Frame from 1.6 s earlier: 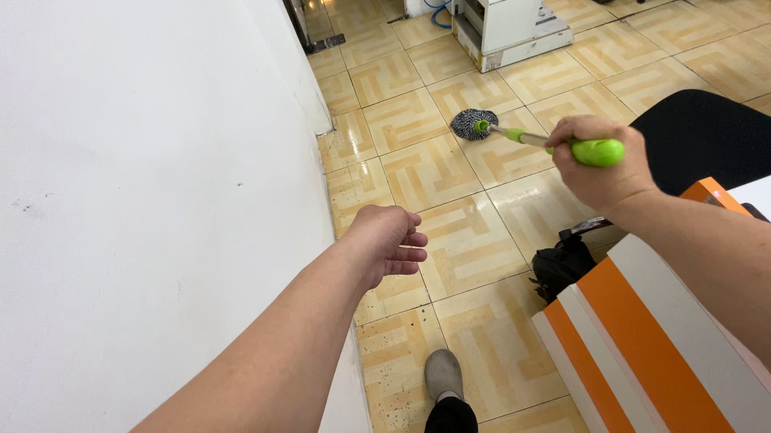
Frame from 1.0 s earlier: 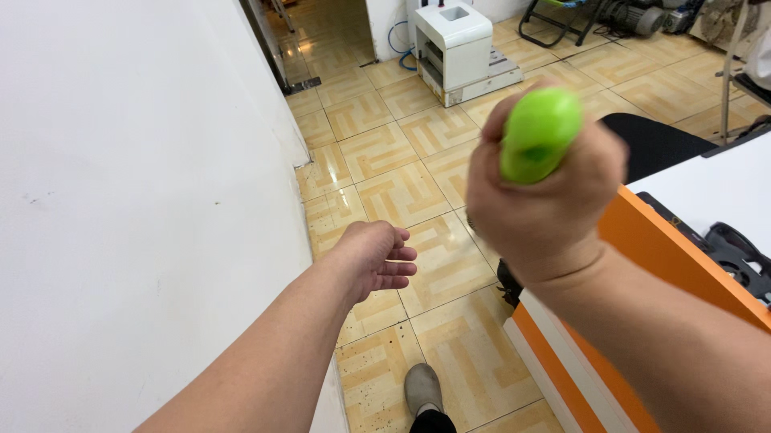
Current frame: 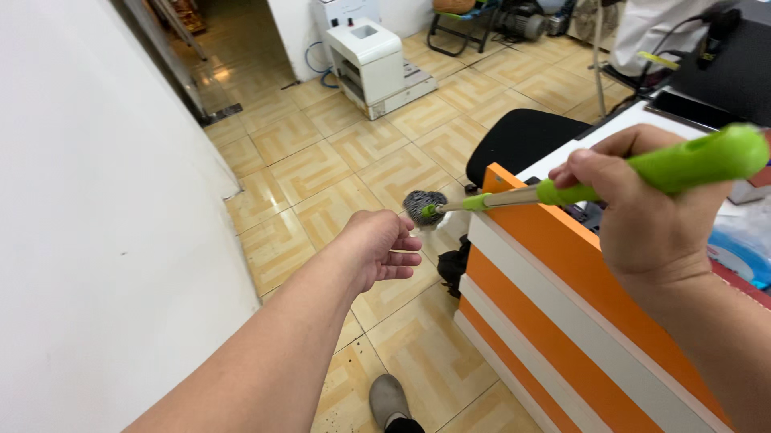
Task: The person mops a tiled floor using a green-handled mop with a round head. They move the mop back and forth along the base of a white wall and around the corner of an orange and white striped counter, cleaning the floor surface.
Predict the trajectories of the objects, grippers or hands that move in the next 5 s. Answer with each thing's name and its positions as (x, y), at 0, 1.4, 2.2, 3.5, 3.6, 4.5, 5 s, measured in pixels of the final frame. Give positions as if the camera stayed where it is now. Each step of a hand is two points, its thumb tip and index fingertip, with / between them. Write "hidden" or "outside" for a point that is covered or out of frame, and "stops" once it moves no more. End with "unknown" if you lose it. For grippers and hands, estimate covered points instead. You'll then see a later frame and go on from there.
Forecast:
green-handled mop with round head: (511, 197) (467, 196) (399, 177) (465, 221) (445, 213) (361, 163) (476, 198)
left hand: (405, 228)/(415, 227) (418, 224)/(423, 230) (362, 226)/(370, 232) (388, 266)/(396, 263) (379, 267)/(388, 262) (326, 217)/(334, 223) (391, 236)/(400, 234)
right hand: (583, 153)/(578, 167) (531, 188)/(525, 186) (435, 180)/(427, 179) (556, 175)/(556, 187) (518, 175)/(518, 184) (393, 135)/(393, 147) (662, 72)/(641, 95)

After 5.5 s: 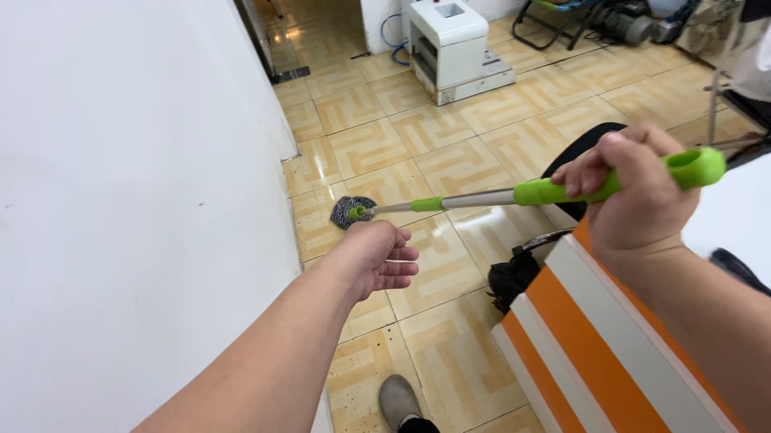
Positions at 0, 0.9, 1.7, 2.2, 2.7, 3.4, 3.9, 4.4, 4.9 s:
green-handled mop with round head: (477, 200) (405, 118) (382, 123) (360, 133) (375, 179) (488, 269) (429, 184) (382, 136) (374, 112)
left hand: (400, 236)/(407, 237) (344, 187)/(351, 195) (336, 183)/(342, 190) (333, 180)/(339, 187) (335, 219)/(343, 224) (394, 268)/(401, 268) (368, 221)/(374, 226) (340, 174)/(346, 183) (342, 167)/(348, 176)
right hand: (611, 146)/(611, 165) (489, 46)/(496, 71) (427, 97)/(424, 105) (386, 106)/(389, 120) (404, 180)/(405, 185) (567, 246)/(570, 282) (480, 170)/(478, 185) (409, 146)/(411, 153) (392, 120)/(395, 125)

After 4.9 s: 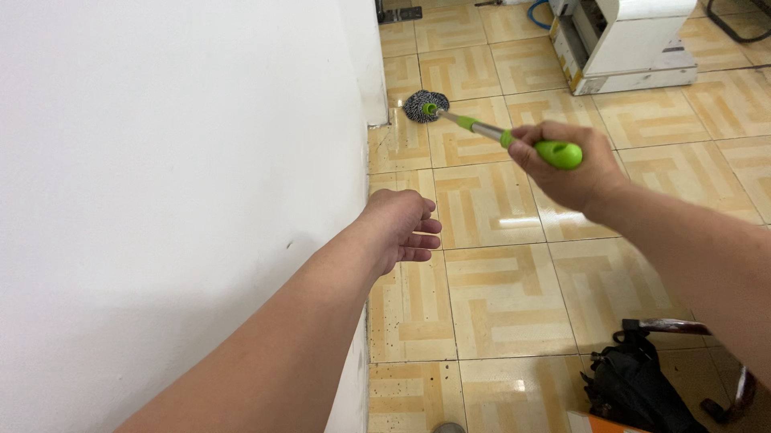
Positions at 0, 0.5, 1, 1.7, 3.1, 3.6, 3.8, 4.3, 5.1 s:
green-handled mop with round head: (487, 130) (527, 195) (534, 209) outside outside hidden hidden hidden hidden
left hand: (424, 206)/(428, 213) (465, 192)/(464, 199) (455, 258)/(450, 254) outside outside outside outside outside unknown
right hand: (512, 149)/(513, 155) (604, 195)/(594, 229) (580, 232)/(581, 228) outside outside unknown

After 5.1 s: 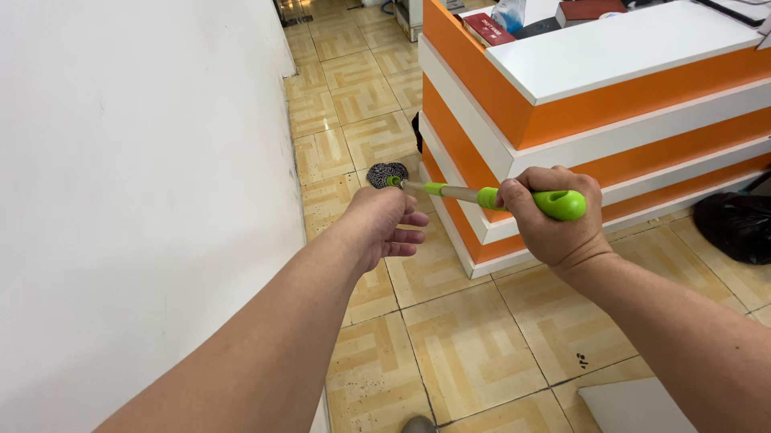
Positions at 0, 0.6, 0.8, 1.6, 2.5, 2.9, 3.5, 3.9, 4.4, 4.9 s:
green-handled mop with round head: (460, 194) (586, 335) (549, 309) (474, 202) (491, 207) (594, 253) (472, 166) (405, 108) (420, 82) (397, 75)
left hand: (408, 204)/(413, 207) (472, 278)/(474, 280) (448, 276)/(449, 278) (400, 241)/(402, 244) (403, 254)/(406, 255) (452, 256)/(453, 262) (396, 181)/(400, 191) (355, 124)/(361, 134) (360, 118)/(366, 129) (352, 126)/(357, 137)
right hand: (509, 185)/(503, 205) (660, 329)/(653, 357) (591, 301)/(590, 328) (500, 203)/(503, 210) (520, 231)/(522, 231) (730, 209)/(730, 261) (530, 164)/(523, 183) (424, 114)/(430, 120) (488, 45)/(486, 67) (435, 50)/(436, 63)

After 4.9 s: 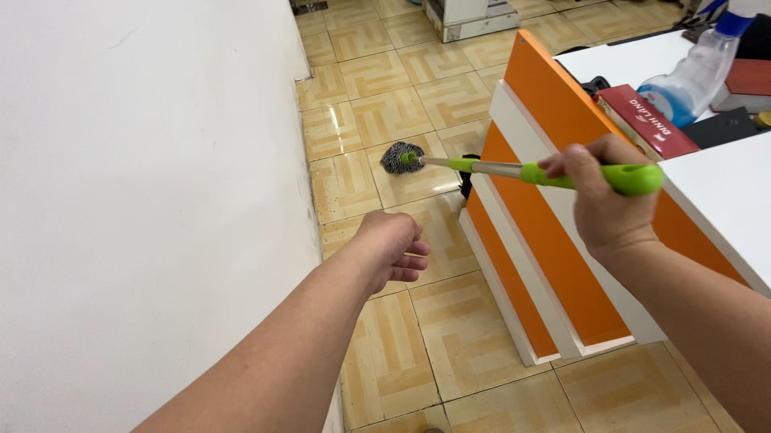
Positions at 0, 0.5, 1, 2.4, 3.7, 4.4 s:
green-handled mop with round head: (496, 168) (564, 245) (698, 316) (420, 116) (493, 179) (447, 186)
left hand: (415, 227)/(417, 235) (467, 276)/(466, 280) (533, 310)/(531, 311) (369, 176)/(375, 186) (406, 212)/(408, 218) (403, 229)/(406, 235)
right hand: (571, 144)/(568, 161) (668, 238)/(658, 251) outside (499, 67)/(505, 102) (633, 122)/(636, 166) (500, 196)/(494, 201)

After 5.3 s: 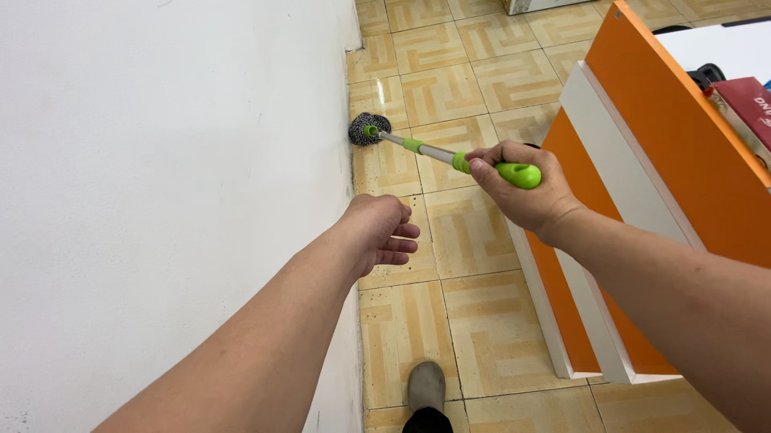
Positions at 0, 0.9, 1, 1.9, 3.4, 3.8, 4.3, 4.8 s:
green-handled mop with round head: (437, 153) (619, 271) (567, 250) outside outside hidden outside hidden
left hand: (401, 211)/(404, 216) (572, 223)/(575, 250) (542, 227)/(548, 241) (516, 323)/(512, 319) outside outside outside outside
right hand: (470, 164)/(471, 172) (736, 267)/(723, 290) (639, 246)/(639, 256) outside outside unknown

